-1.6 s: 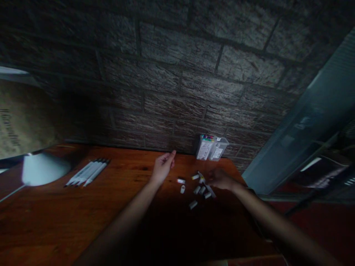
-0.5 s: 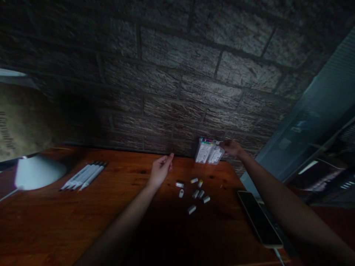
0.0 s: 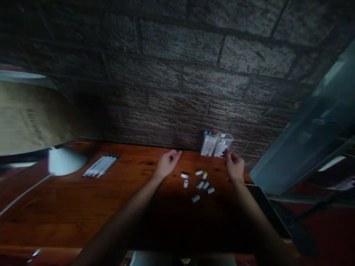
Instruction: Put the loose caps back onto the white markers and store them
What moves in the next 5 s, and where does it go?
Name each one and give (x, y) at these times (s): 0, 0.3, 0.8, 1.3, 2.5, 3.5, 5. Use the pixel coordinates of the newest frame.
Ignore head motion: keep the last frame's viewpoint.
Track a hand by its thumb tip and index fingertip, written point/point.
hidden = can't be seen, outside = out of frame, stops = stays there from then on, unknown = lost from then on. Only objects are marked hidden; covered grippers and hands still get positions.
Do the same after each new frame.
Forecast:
white dual-tip marker: (108, 166) (108, 166) (144, 159) (179, 151) (177, 157) (175, 155) (179, 160)
white cap with orange end: (186, 183) (186, 183) (186, 183) (186, 183) (186, 183) (192, 174) hidden
left hand: (183, 154)/(180, 162) (156, 151)/(155, 151) unknown
right hand: (229, 153)/(224, 157) (216, 161)/(216, 168) (220, 160)/(218, 168) (208, 165)/(206, 165) (187, 186)/(186, 177) (195, 172)/(191, 163) (188, 175)/(186, 172)

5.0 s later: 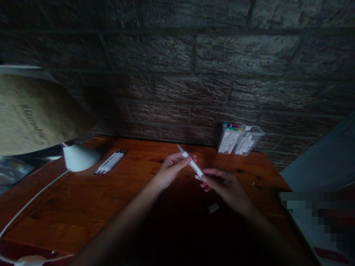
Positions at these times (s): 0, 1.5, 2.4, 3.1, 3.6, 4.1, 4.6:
white dual-tip marker: (191, 162) (205, 166) (253, 167) (237, 174) (249, 163) (236, 177) (249, 167)
white cap with orange end: hidden (202, 188) hidden (205, 171) stops
left hand: (192, 158)/(194, 157) (203, 164)/(203, 163) (210, 179)/(208, 177) (210, 177)/(211, 175) (209, 177)/(212, 173) (209, 177)/(209, 178) (210, 179)/(210, 173)
right hand: (203, 178)/(200, 173) (205, 178)/(216, 178) (249, 150)/(248, 168) (218, 176)/(215, 171) (229, 163)/(229, 158) (215, 180)/(213, 174) (227, 168)/(226, 163)

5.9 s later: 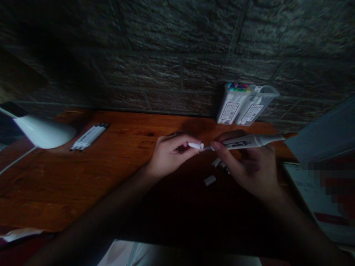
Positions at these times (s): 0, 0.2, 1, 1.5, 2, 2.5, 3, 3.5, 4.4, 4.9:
white dual-tip marker: (243, 142) (258, 139) (269, 131) (258, 133) (235, 127) (249, 118) (250, 120) (253, 117) (256, 129) (251, 139)
white cap with orange end: (196, 146) (194, 143) (194, 143) (195, 143) (184, 125) (182, 138) (183, 139) hidden hidden hidden
white cap with orange end: (196, 150) (196, 150) (196, 150) (196, 150) (196, 150) (196, 150) (196, 150) (197, 147) (201, 140) (202, 142)
left hand: (201, 149)/(200, 146) (200, 148)/(199, 143) (199, 148)/(199, 140) (199, 149)/(201, 141) (192, 133)/(189, 126) (186, 143)/(185, 140) (188, 143)/(185, 140) (199, 156)/(203, 152) (203, 148)/(203, 139) (204, 150)/(204, 142)
right hand: (214, 150)/(216, 146) (218, 146)/(221, 144) (236, 134)/(235, 137) (227, 136)/(227, 136) (230, 127)/(245, 114) (251, 121)/(246, 111) (238, 120)/(233, 119) (243, 116)/(235, 130) (236, 131)/(233, 129) (225, 142)/(225, 138)

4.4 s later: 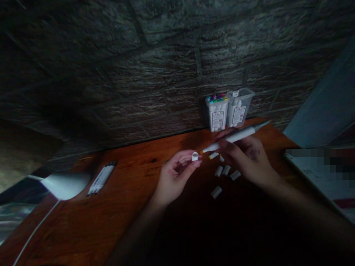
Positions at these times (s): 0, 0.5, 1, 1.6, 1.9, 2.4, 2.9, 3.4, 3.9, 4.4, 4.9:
white dual-tip marker: (234, 137) (233, 147) (241, 151) (236, 148) (237, 156) (247, 147) (235, 134) (239, 128) (224, 150) (215, 143) (229, 137)
white cap with orange end: (195, 157) (197, 158) (196, 158) (196, 156) (196, 158) (196, 157) (194, 154) (195, 161) (193, 170) (192, 175) (192, 175)
white cap with yellow end: (222, 157) (222, 157) (222, 157) (222, 157) (222, 157) (222, 157) (222, 157) (222, 157) (214, 156) (205, 155) (188, 154)
left hand: (199, 164)/(197, 155) (201, 165)/(199, 157) (200, 164)/(198, 156) (199, 164)/(199, 157) (201, 165)/(201, 156) (198, 164)/(200, 156) (196, 162)/(196, 153) (195, 165)/(198, 157) (200, 173)/(196, 175) (197, 164)/(193, 152) (189, 155)/(189, 152)
right hand: (219, 143)/(216, 142) (214, 155)/(211, 152) (214, 158)/(209, 152) (214, 152)/(211, 149) (209, 164)/(206, 159) (220, 146)/(218, 145) (220, 133)/(220, 141) (228, 123)/(230, 139) (220, 160)/(216, 143) (212, 151)/(214, 137) (213, 139)/(213, 139)

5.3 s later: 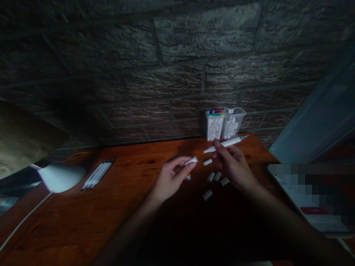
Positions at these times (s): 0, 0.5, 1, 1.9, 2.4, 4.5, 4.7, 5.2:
white dual-tip marker: (225, 144) (213, 155) (210, 154) (216, 166) hidden (221, 154) (223, 150) (218, 163)
white cap with yellow end: (191, 160) (193, 165) (189, 160) (196, 173) (204, 184) hidden (192, 163) (186, 159)
left hand: (195, 166)/(196, 164) (196, 170)/(197, 162) (192, 166)/(190, 160) (187, 170)/(198, 179) (214, 195)/(215, 191) unknown
right hand: (216, 144)/(213, 153) (212, 147)/(203, 157) (207, 152)/(205, 161) (213, 159)/(223, 173) unknown

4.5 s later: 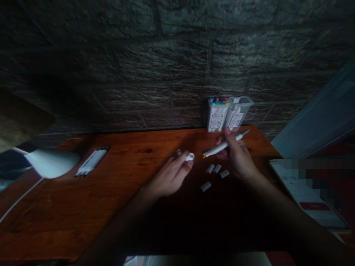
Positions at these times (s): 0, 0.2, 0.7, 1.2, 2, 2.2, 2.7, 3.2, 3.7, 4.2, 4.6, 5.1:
white dual-tip marker: (225, 144) (227, 140) (220, 154) (232, 130) (211, 145) (213, 145) (218, 152) (225, 160) (219, 140) (217, 140) (235, 131) (221, 153)
white cap with yellow end: hidden (191, 153) (186, 148) (192, 151) (191, 151) (194, 152) (196, 155) (197, 161) (199, 153) (193, 146) (183, 141) (170, 145)
right hand: (226, 127)/(218, 144) (231, 123)/(223, 140) (213, 138)/(210, 144) (223, 134)/(217, 134) (207, 144)/(204, 151) (207, 144)/(206, 154) (210, 147)/(220, 163) (213, 147)/(219, 163) (211, 140)/(215, 147) (214, 138)/(208, 144) (232, 125)/(226, 135) (211, 153)/(211, 155)

